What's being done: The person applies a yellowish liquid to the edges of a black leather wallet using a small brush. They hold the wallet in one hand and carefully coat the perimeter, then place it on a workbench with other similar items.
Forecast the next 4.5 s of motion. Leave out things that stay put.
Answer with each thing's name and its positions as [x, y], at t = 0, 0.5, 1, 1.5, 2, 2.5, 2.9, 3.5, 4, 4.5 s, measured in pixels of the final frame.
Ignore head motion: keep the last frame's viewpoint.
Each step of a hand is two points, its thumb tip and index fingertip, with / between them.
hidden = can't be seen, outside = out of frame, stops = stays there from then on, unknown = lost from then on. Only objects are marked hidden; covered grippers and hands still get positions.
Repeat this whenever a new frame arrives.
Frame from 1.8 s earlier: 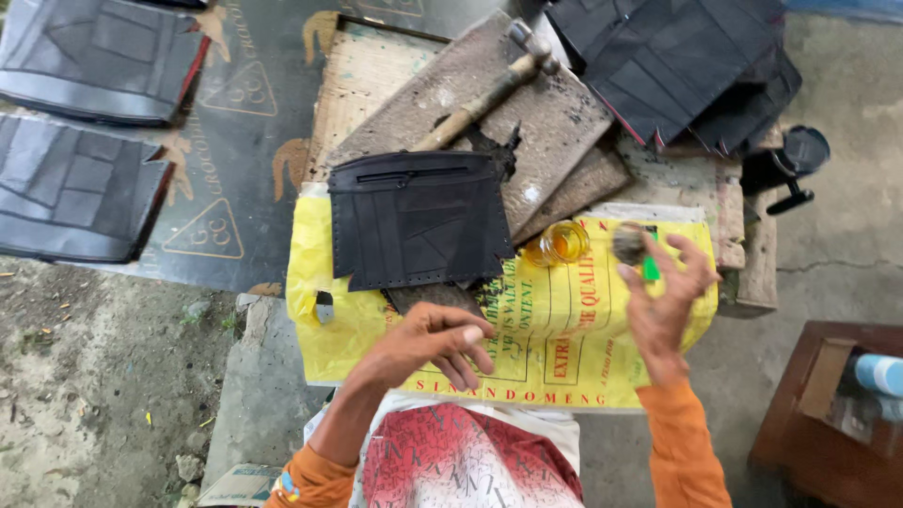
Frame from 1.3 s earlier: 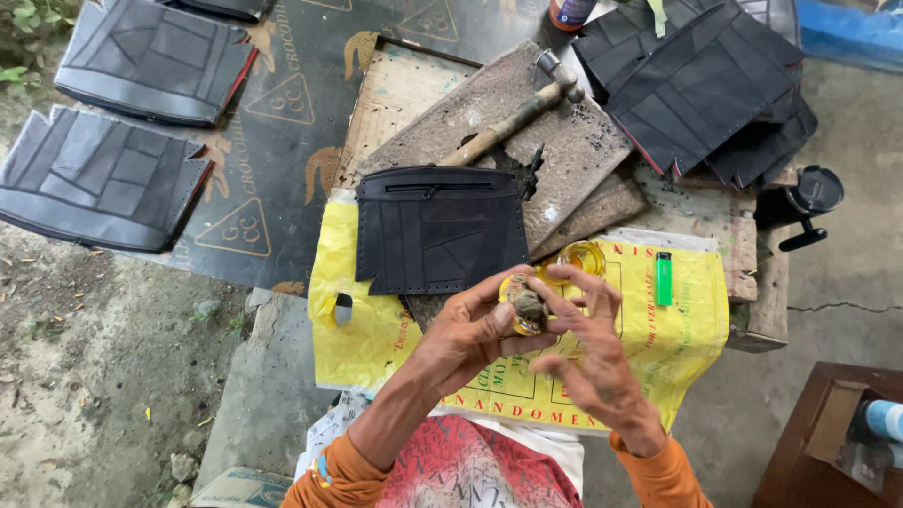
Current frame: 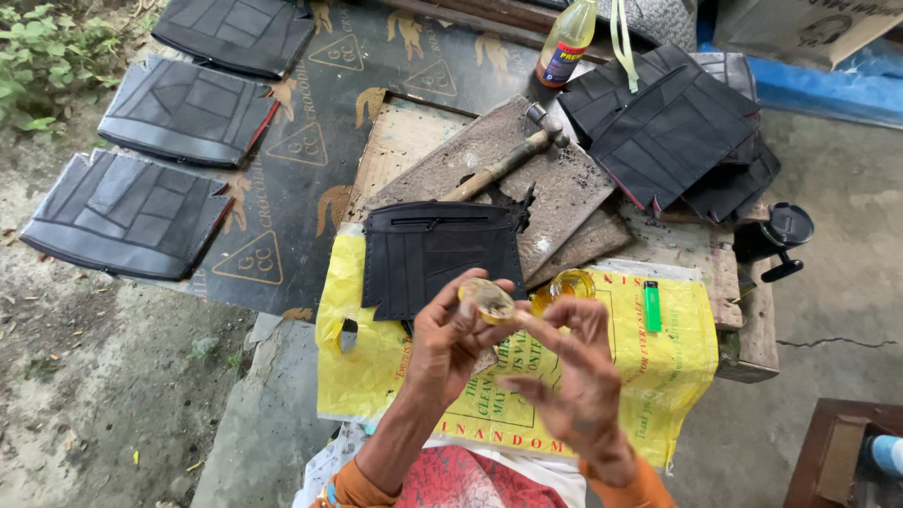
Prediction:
yellow glue-crusted jar lid: [487, 301] [510, 317] [516, 300] [527, 322] [525, 310] [521, 309] [519, 308] [522, 349] [503, 322] [503, 298]
left hand: [472, 299]/[487, 274] [477, 316]/[518, 284] [514, 310]/[511, 270] [497, 296]/[519, 310] [494, 297]/[524, 291] [526, 332]/[521, 279] [531, 333]/[521, 283] [501, 371]/[535, 310] [472, 320]/[512, 285] [472, 285]/[507, 271]
right hand: [507, 379]/[520, 335] [528, 350]/[536, 328] [525, 345]/[539, 305] [526, 344]/[537, 322] [531, 331]/[535, 317] [544, 353]/[542, 332] [546, 334]/[539, 327] [557, 386]/[531, 359] [529, 345]/[524, 319] [539, 352]/[527, 315]

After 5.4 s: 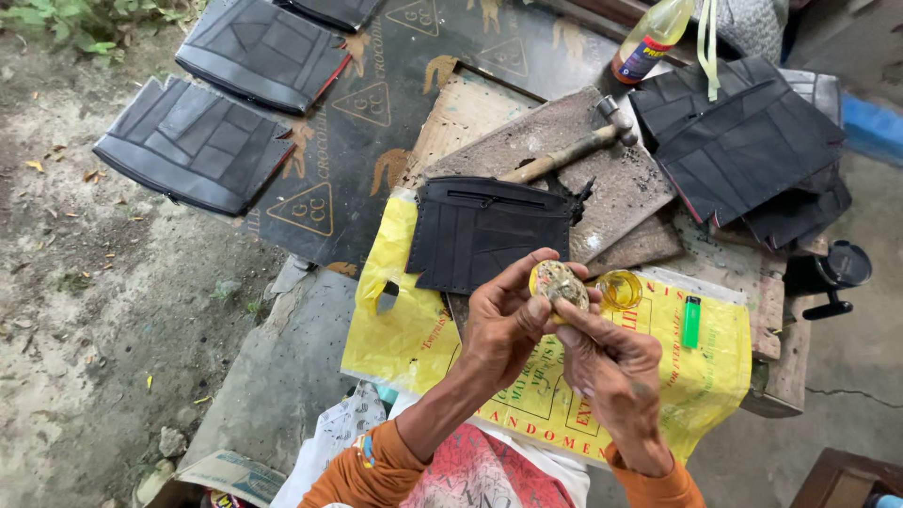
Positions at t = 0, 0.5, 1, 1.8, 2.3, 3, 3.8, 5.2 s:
black leather zippered wallet: [491, 236] [491, 236] [491, 236] [468, 248] [461, 254] [466, 255] [468, 256] [484, 268]
yellow glue-crusted jar lid: [557, 291] [530, 281] [681, 332] [624, 319] stops
left hand: [540, 301]/[555, 256] [504, 269]/[527, 244] [498, 334]/[502, 323] [446, 283]/[449, 276] [464, 289]/[455, 270] [474, 303]/[463, 272] [471, 304]/[463, 276] [512, 324]/[500, 295]
right hand: [571, 337]/[565, 305] [585, 348]/[622, 312] [640, 333]/[728, 286] [644, 303]/[633, 278] [633, 316]/[611, 291] [656, 321]/[629, 295] [655, 322]/[624, 289] [580, 283]/[643, 244]

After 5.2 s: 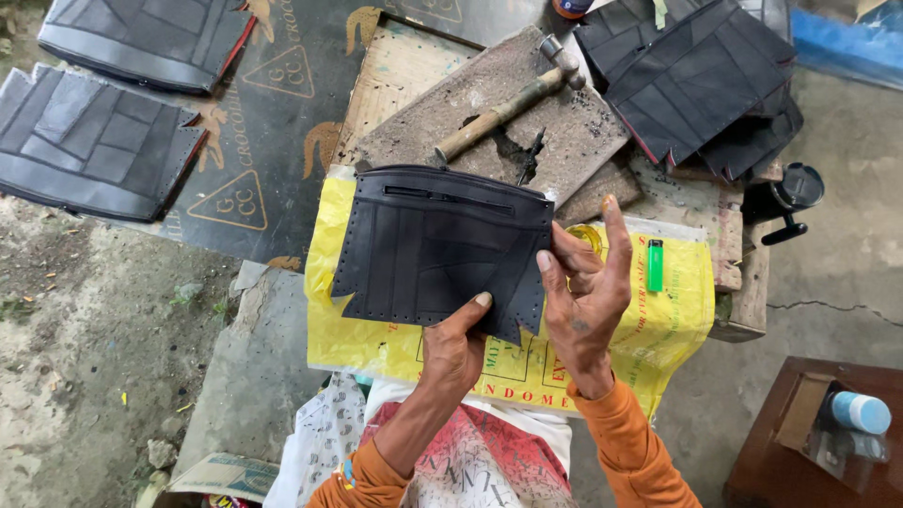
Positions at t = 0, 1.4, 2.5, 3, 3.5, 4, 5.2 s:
black leather zippered wallet: [444, 254] [465, 252] [457, 235] [447, 233] [436, 235] [450, 233] [461, 241]
left hand: [485, 302]/[471, 272] [489, 296]/[493, 282] [485, 272]/[485, 265] [478, 272]/[478, 265] [468, 273]/[470, 267] [482, 272]/[479, 261] [486, 280]/[487, 274]
right hand: [550, 254]/[613, 206] [554, 258]/[570, 212] [542, 295]/[538, 264] [541, 311]/[534, 290] [617, 269]/[588, 263] [579, 271]/[572, 255] [565, 280]/[547, 250]

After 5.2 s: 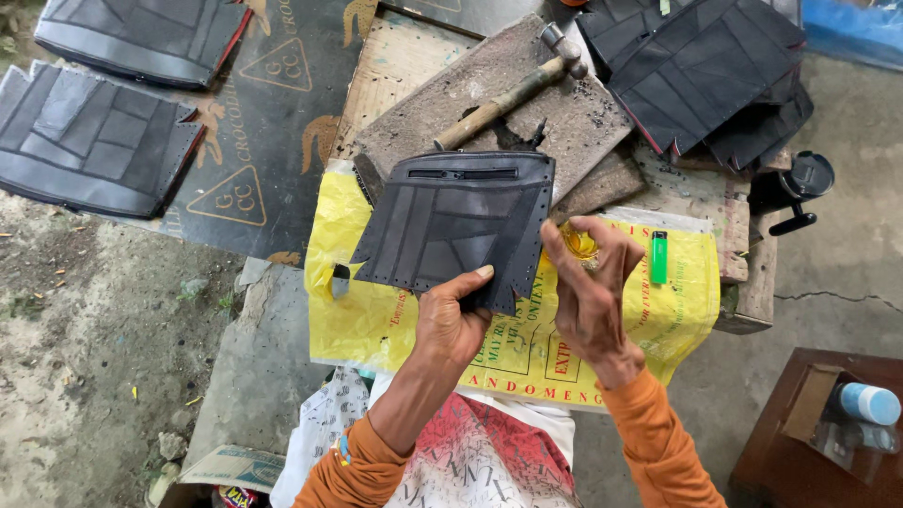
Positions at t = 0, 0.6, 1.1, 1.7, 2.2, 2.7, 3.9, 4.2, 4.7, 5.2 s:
black leather zippered wallet: [457, 231] [468, 243] [420, 232] [426, 233] [430, 238] [440, 239] [437, 236] [437, 237] [439, 229] [436, 225]
left hand: [483, 271]/[484, 265] [486, 291]/[485, 279] [458, 285]/[446, 257] [464, 287]/[453, 258] [471, 295]/[463, 272] [475, 299]/[468, 273] [476, 298]/[470, 276] [476, 295]/[475, 280] [479, 292]/[473, 272] [478, 287]/[476, 273]
right hand: [562, 270]/[542, 239] [601, 248]/[584, 200] [617, 273]/[582, 240] [626, 258]/[594, 252] [611, 243]/[584, 243] [593, 238]/[570, 208] [591, 246]/[562, 226] [589, 257]/[555, 247] [599, 249]/[561, 232] [582, 255]/[553, 249]

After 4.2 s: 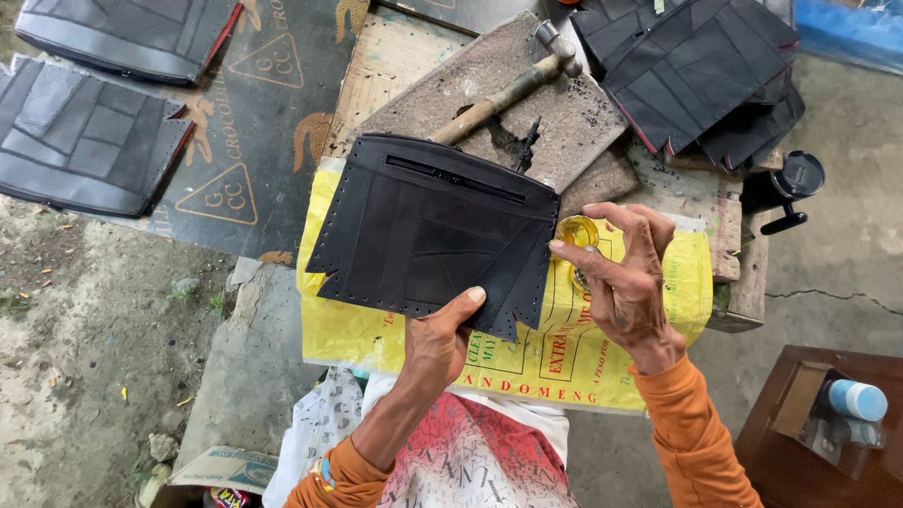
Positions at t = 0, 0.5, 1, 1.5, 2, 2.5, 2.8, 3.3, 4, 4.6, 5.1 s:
black leather zippered wallet: [436, 236] [438, 228] [434, 224] [433, 222] [434, 218] [428, 211] [433, 210] [430, 210] [435, 216] [443, 223] [448, 224]
left hand: [475, 294]/[474, 279] [478, 291]/[472, 271] [477, 286]/[475, 272] [478, 280]/[470, 260] [478, 277]/[469, 258] [472, 267]/[461, 239] [477, 269]/[462, 238] [476, 266]/[456, 233] [478, 268]/[462, 239] [474, 274]/[473, 265] [481, 282]/[472, 255]
right hand: [588, 256]/[554, 246] [597, 248]/[560, 230] [581, 253]/[552, 248] [584, 266]/[549, 261] [585, 276]/[547, 275] [583, 280]/[560, 260] [577, 278]/[550, 251] [573, 281]/[546, 265] [576, 279]/[547, 255] [598, 253]/[585, 213] [608, 230]/[574, 203]

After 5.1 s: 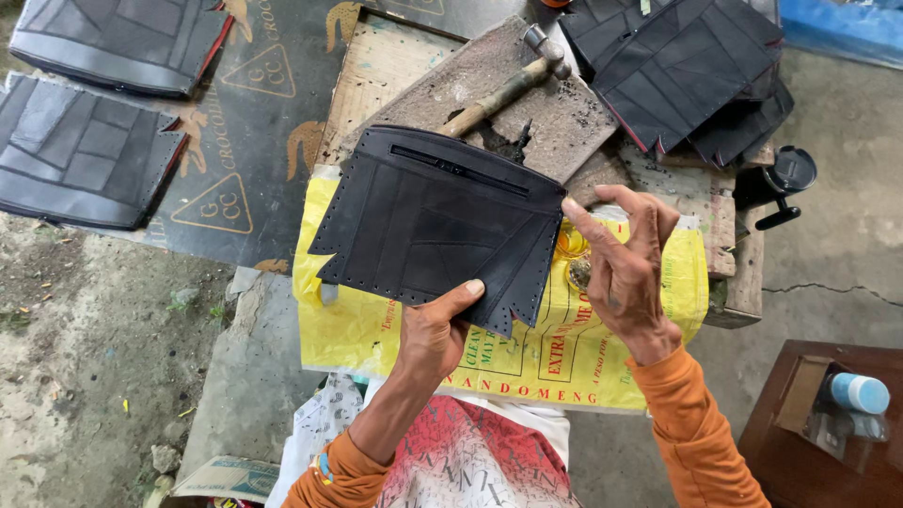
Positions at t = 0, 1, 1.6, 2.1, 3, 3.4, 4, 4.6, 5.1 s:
black leather zippered wallet: [440, 229] [435, 223] [482, 285] [483, 299] [473, 314] [478, 323] [478, 309] stops
left hand: [474, 286]/[465, 259] [498, 295]/[485, 266] [381, 302]/[425, 279] [458, 282]/[452, 279] [452, 292]/[451, 293] [452, 293]/[456, 282] stops
right hand: [600, 233]/[565, 207] [522, 272]/[577, 215] [564, 257]/[609, 188] [556, 252]/[587, 192] [616, 256]/[581, 252] [613, 252]/[583, 253] [587, 255]/[560, 232] [579, 254]/[551, 246] [581, 253]/[553, 254]

